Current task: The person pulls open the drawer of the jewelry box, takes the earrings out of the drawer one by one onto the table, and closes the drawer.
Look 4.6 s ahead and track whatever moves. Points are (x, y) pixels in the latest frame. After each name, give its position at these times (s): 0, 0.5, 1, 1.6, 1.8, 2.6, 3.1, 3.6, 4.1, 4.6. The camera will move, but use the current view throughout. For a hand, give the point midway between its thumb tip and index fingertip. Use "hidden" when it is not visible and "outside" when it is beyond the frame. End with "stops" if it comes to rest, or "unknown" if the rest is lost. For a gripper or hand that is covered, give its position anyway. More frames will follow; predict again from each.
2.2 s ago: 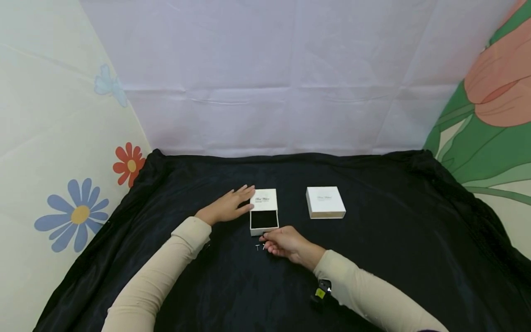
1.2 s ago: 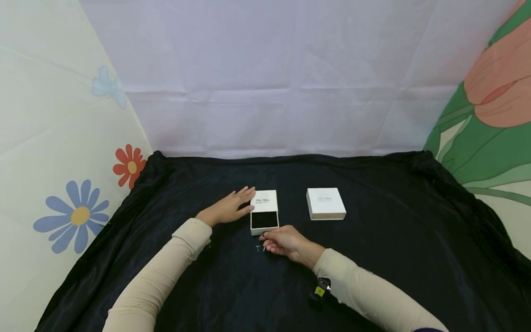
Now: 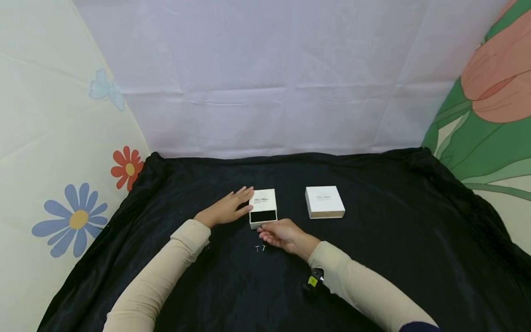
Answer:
right hand: (261, 231) (260, 228) (261, 225) (260, 221) (260, 220) (259, 219) (261, 219) (266, 220) (294, 222) (321, 222)

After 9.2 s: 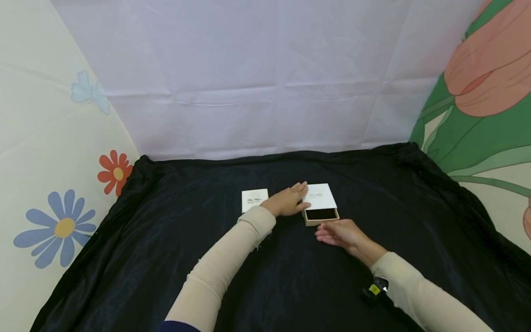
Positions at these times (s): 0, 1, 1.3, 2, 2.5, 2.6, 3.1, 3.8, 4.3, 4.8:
right hand: (323, 228) (323, 237) (324, 240) (324, 241) (324, 241) (324, 242) (323, 226) (320, 217) (318, 220) (317, 221)

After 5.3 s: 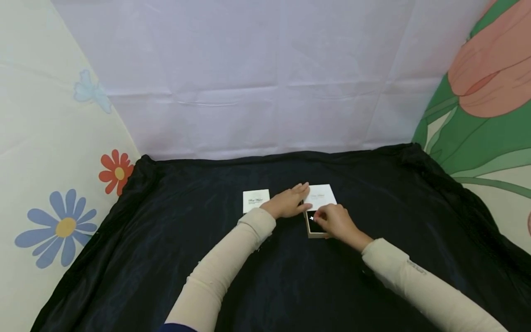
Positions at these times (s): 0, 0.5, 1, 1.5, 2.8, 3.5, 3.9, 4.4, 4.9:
small silver stud earring: (312, 218) (312, 218) (312, 218) (314, 219) (321, 223) (319, 243) stops
right hand: (318, 222) (318, 222) (318, 222) (318, 222) (326, 226) (323, 245) stops

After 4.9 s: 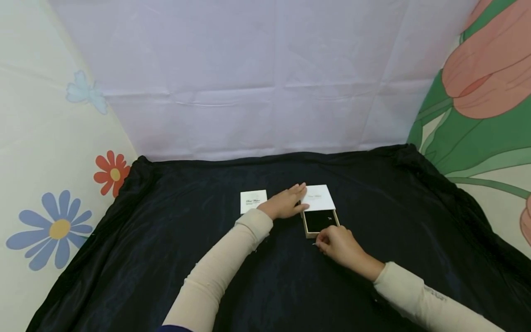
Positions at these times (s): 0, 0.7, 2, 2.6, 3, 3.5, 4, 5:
right hand: (320, 247) (320, 248) (337, 221) stops

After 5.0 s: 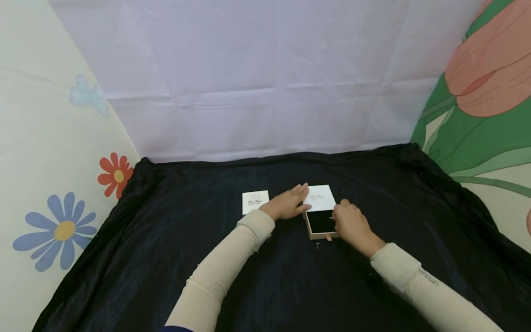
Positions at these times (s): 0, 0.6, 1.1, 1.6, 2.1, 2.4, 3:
small silver stud earring: (332, 218) (332, 216) (334, 216) (332, 230) (327, 242) (324, 246) (324, 245)
right hand: (341, 222) (341, 219) (341, 220) (340, 232) (336, 244) stops

